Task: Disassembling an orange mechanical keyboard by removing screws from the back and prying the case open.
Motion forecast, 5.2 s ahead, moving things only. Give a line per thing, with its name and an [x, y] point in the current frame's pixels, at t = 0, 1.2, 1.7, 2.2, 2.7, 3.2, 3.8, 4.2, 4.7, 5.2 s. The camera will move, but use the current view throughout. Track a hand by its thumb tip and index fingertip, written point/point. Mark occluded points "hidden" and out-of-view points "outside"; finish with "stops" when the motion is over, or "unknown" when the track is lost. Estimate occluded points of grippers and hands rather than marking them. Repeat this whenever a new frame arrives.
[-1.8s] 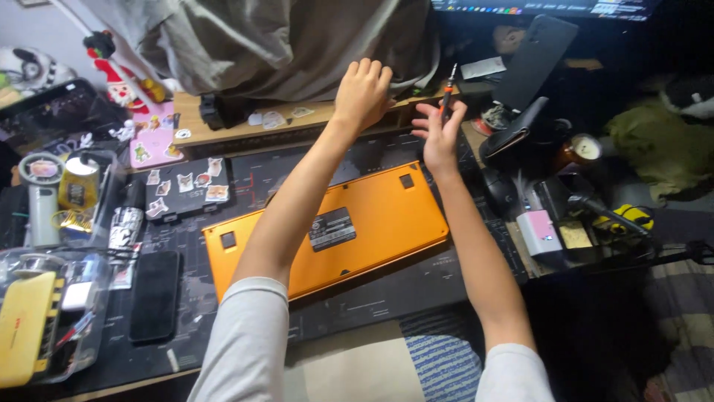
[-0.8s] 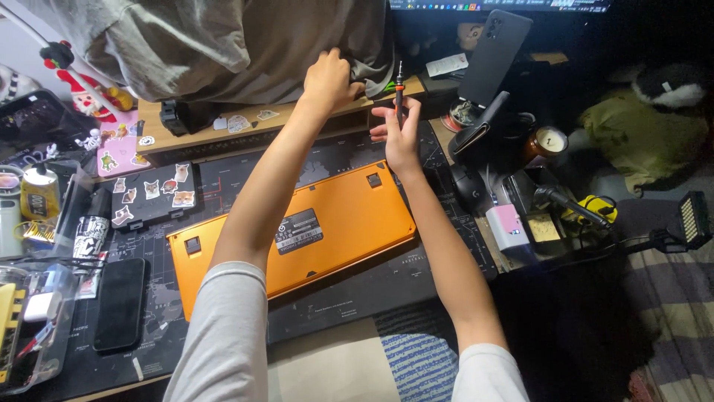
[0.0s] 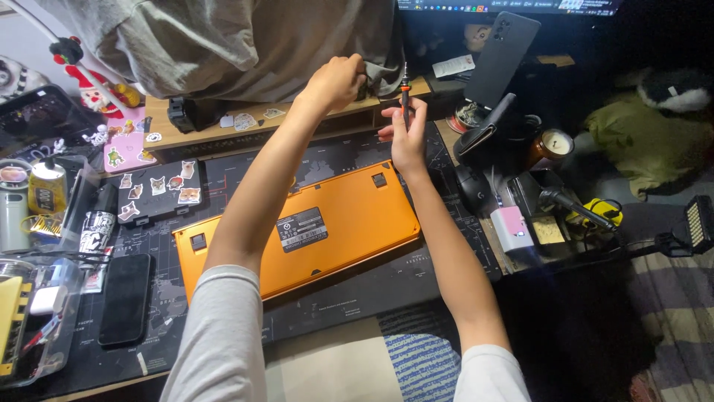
orange and black screwdriver: [405, 96] [346, 104] [366, 125] [345, 177] [249, 220] [291, 205] [279, 204] [272, 206] [274, 208] [281, 219]
gray cloth cover: [248, 47] [244, 74] [244, 74] [244, 74] hidden hidden hidden hidden hidden hidden
right hand: [397, 109]/[400, 102] [334, 105]/[335, 110] [363, 131]/[362, 122] [343, 180]/[339, 170] [250, 222]/[243, 219] [286, 206]/[285, 201] [276, 210]/[275, 206] [268, 211]/[266, 207] [277, 213]/[274, 212] [287, 226]/[284, 226]

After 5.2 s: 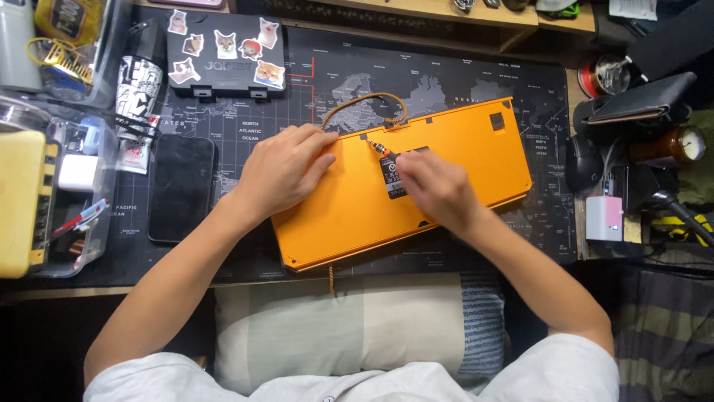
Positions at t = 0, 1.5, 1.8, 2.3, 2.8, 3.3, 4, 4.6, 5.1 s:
orange and black screwdriver: [393, 157] [406, 132] [402, 132] [402, 134] [403, 133] [384, 135] [398, 114] [399, 122] [415, 128]
left hand: [331, 155]/[333, 141] [326, 151]/[332, 143] [326, 151]/[332, 143] [326, 151]/[332, 143] [326, 151]/[332, 144] [328, 152]/[332, 145] [329, 151]/[334, 138] [319, 143]/[324, 136] [362, 199]/[353, 189]
right hand: [396, 168]/[396, 168] [402, 144]/[395, 136] [397, 140]/[391, 135] [398, 143]/[392, 137] [402, 141]/[392, 136] [398, 137]/[381, 139] [392, 124]/[385, 127] [395, 130]/[390, 133] [406, 137]/[401, 135]

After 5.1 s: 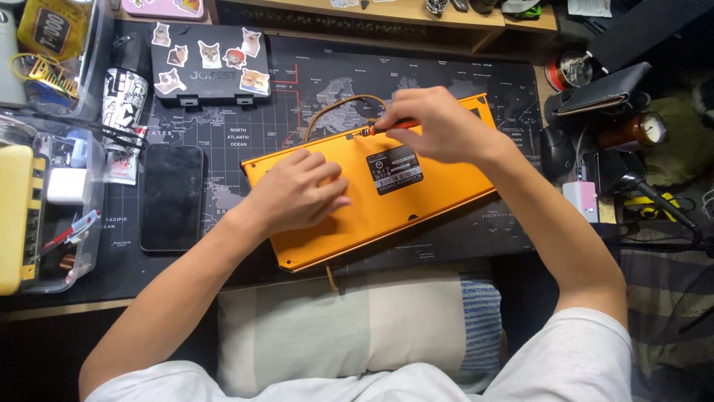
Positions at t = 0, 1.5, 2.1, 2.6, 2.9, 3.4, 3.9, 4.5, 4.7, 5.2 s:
orange and black screwdriver: [396, 125] [397, 135] [406, 135] [441, 116] [440, 111] [442, 108] [471, 84] [467, 94] [475, 105] [464, 113]
small black rubber foot: [349, 136] [358, 137] [362, 136] [348, 105] [343, 86] [361, 67] [369, 39] [378, 8] outside outside
left hand: [349, 196]/[340, 188] [345, 146]/[385, 116] [345, 142]/[384, 121] [342, 112]/[375, 81] [342, 82]/[357, 54] [358, 68]/[371, 53] outside outside [375, 78]/[378, 80] [388, 137]/[401, 126]
right hand: [388, 134]/[383, 132] [394, 139]/[390, 132] [398, 140]/[396, 134] [432, 119]/[428, 112] [438, 113]/[432, 106] [443, 108]/[438, 102] [474, 88]/[468, 81] [465, 98]/[462, 90] [467, 111]/[467, 99] [461, 118]/[461, 110]

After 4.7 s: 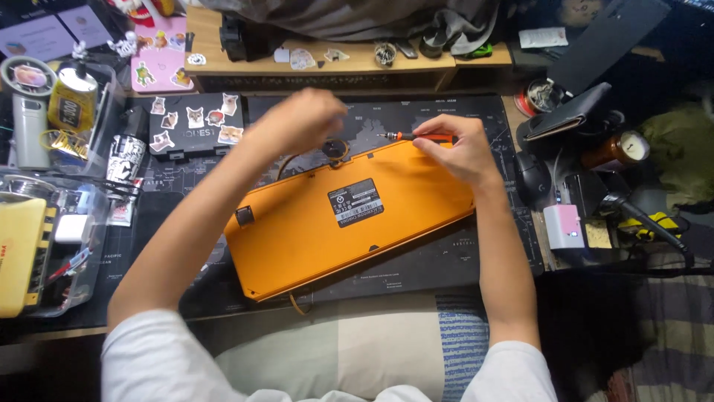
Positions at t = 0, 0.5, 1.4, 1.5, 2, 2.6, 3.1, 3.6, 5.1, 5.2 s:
orange and black screwdriver: [422, 137] [414, 146] [408, 147] [408, 146] [388, 140] [384, 144] [388, 143] [393, 144] [408, 145] [409, 145]
left hand: [334, 122]/[339, 124] [349, 172]/[360, 161] [361, 169]/[357, 168] [360, 168]/[358, 166] [359, 160]/[355, 165] [361, 161]/[356, 164] [360, 161]/[355, 165] [369, 170]/[351, 166] [368, 160]/[363, 155] [368, 160]/[362, 155]
right hand: [416, 144]/[413, 133] [412, 150]/[410, 143] [402, 152]/[398, 142] [402, 153]/[397, 143] [386, 146]/[389, 144] [384, 141]/[384, 145] [388, 144]/[388, 146] [389, 147]/[394, 150] [405, 154]/[403, 146] [406, 153]/[404, 144]

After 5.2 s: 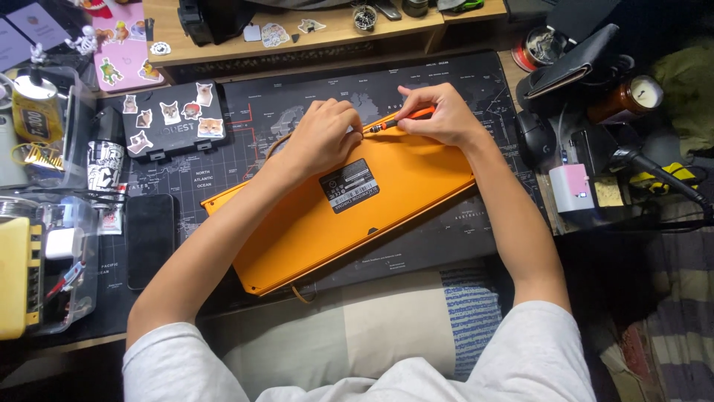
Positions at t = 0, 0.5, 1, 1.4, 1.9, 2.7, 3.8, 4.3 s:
orange mechanical keyboard: [343, 199] [347, 198] [347, 198] [347, 198] [346, 199] [332, 212] [327, 210] [325, 211]
orange and black screwdriver: [402, 117] [413, 103] [414, 101] [424, 87] [487, 54] [496, 152] [485, 152] [481, 166]
left hand: [360, 138]/[353, 133] [301, 41]/[300, 42] [304, 24]/[303, 27] [306, 21]/[305, 27] [405, 175]/[381, 118] [428, 175]/[431, 131] [436, 154]/[408, 146] [437, 155]/[410, 145]
right hand: [399, 127]/[395, 117] [408, 110]/[408, 104] [408, 104]/[409, 97] [421, 91]/[430, 83] [497, 46]/[498, 49] [482, 142]/[474, 146] [461, 142]/[464, 145] [462, 159]/[462, 159]

